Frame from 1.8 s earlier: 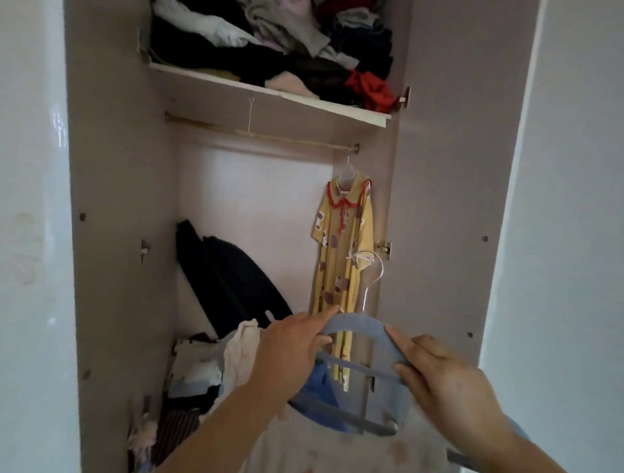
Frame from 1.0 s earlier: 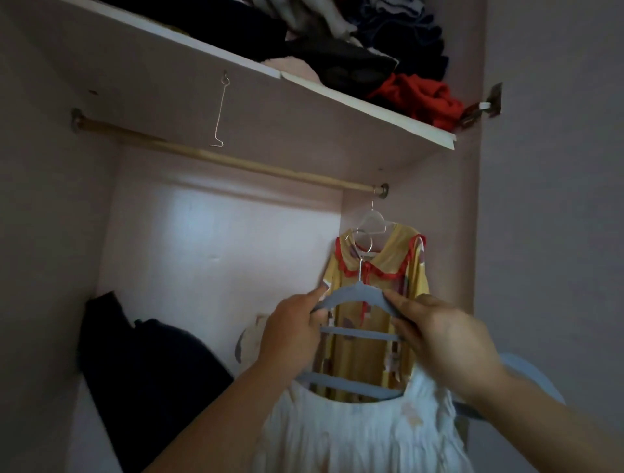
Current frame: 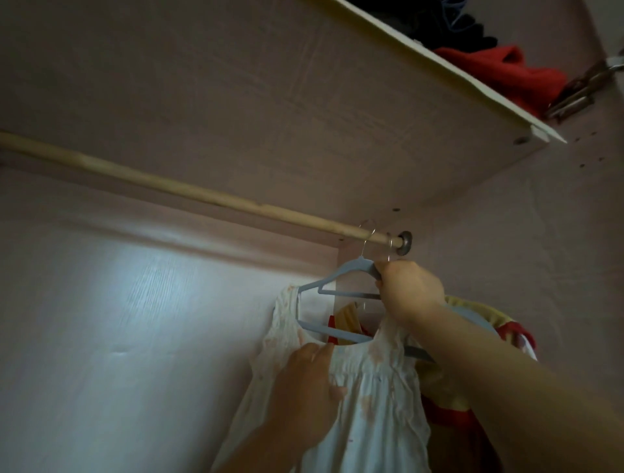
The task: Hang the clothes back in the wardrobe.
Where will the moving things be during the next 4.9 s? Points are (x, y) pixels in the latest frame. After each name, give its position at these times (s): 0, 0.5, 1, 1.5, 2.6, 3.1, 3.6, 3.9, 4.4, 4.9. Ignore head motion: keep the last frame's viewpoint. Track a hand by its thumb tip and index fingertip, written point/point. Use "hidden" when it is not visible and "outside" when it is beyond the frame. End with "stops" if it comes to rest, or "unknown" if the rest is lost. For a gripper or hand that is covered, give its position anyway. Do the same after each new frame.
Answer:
white floral sleeveless dress on a hanger: (356, 410) (346, 418) outside hidden hidden hidden hidden hidden hidden hidden
left hand: (345, 368)/(334, 323) (322, 385)/(315, 339) (299, 447)/(291, 396) unknown
right hand: (389, 286)/(379, 279) (377, 305)/(371, 295) (386, 330)/(379, 308) unknown

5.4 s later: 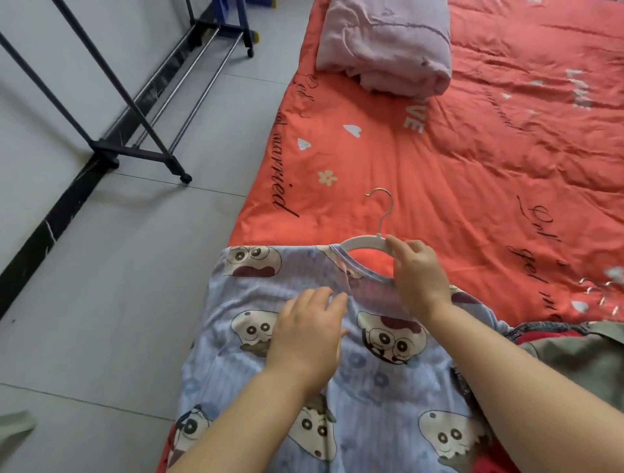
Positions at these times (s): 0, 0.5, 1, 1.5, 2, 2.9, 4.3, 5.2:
lavender cartoon-print nightshirt on a hanger: (336, 380) (347, 455) hidden hidden hidden hidden hidden hidden
left hand: (344, 349)/(342, 310) (307, 296)/(319, 199) unknown
right hand: (396, 255)/(383, 235) (430, 317)/(410, 245) unknown

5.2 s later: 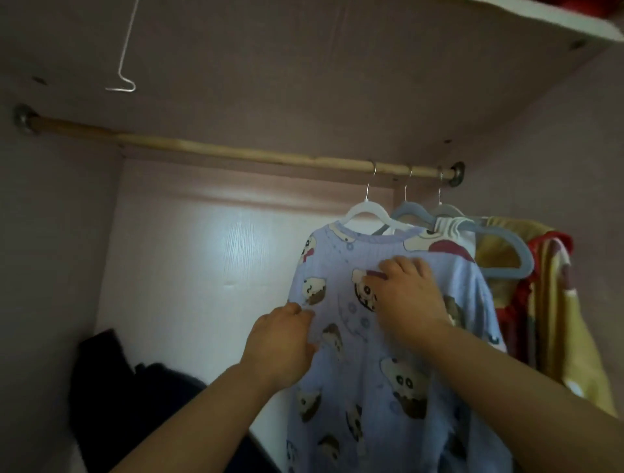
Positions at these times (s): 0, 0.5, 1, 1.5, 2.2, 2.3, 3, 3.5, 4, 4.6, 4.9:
left hand: (323, 332)/(320, 297) outside unknown
right hand: (375, 298)/(361, 272) outside unknown

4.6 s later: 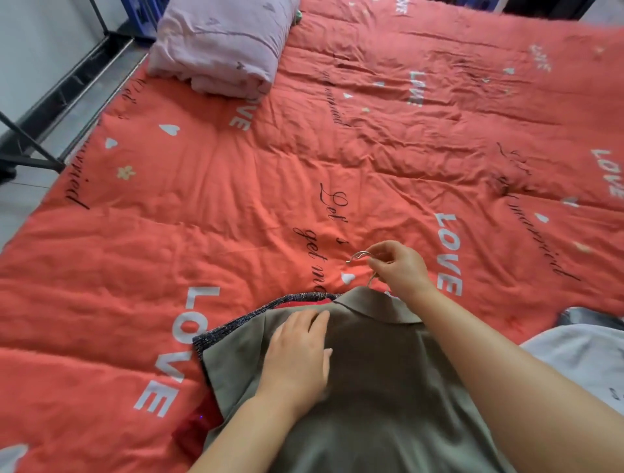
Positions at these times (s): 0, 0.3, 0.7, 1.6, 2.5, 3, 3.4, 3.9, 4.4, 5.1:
olive green collared shirt on a hanger: (366, 395) (384, 432) hidden hidden hidden hidden hidden hidden hidden hidden
left hand: (333, 368)/(328, 323) (338, 317)/(326, 262) unknown
right hand: (367, 258)/(365, 253) (394, 263)/(397, 255) unknown

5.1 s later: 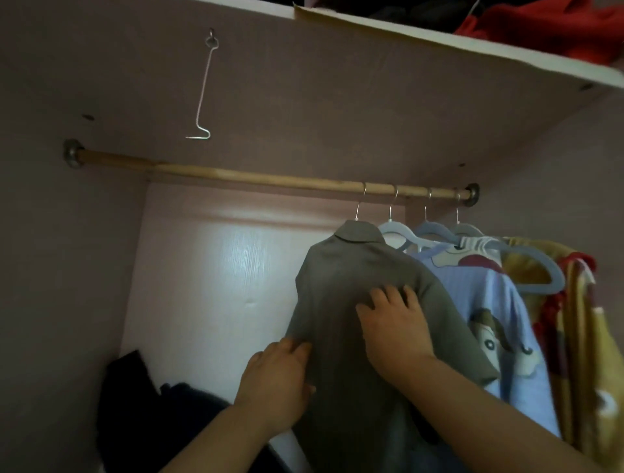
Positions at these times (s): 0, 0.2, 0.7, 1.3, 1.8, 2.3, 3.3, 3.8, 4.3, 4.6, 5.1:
olive green collared shirt on a hanger: (366, 346) (364, 386) stops
left hand: (321, 374)/(317, 333) outside/(311, 414) unknown
right hand: (358, 325)/(355, 300) (360, 466)/(353, 414) unknown

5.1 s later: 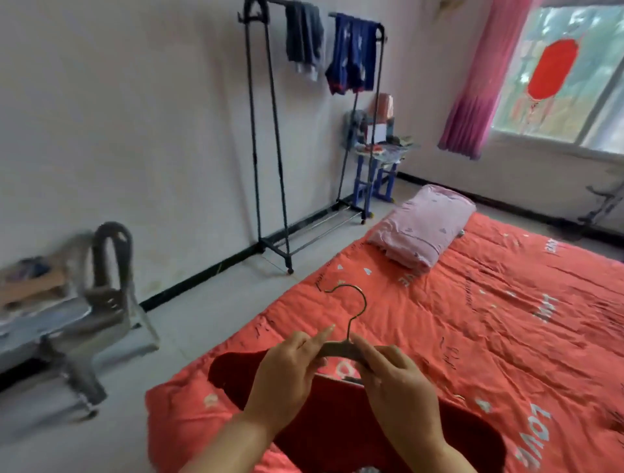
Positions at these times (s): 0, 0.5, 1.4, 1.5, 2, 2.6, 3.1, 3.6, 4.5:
red short-sleeved top on a hanger: (341, 429) outside hidden hidden hidden hidden hidden hidden hidden

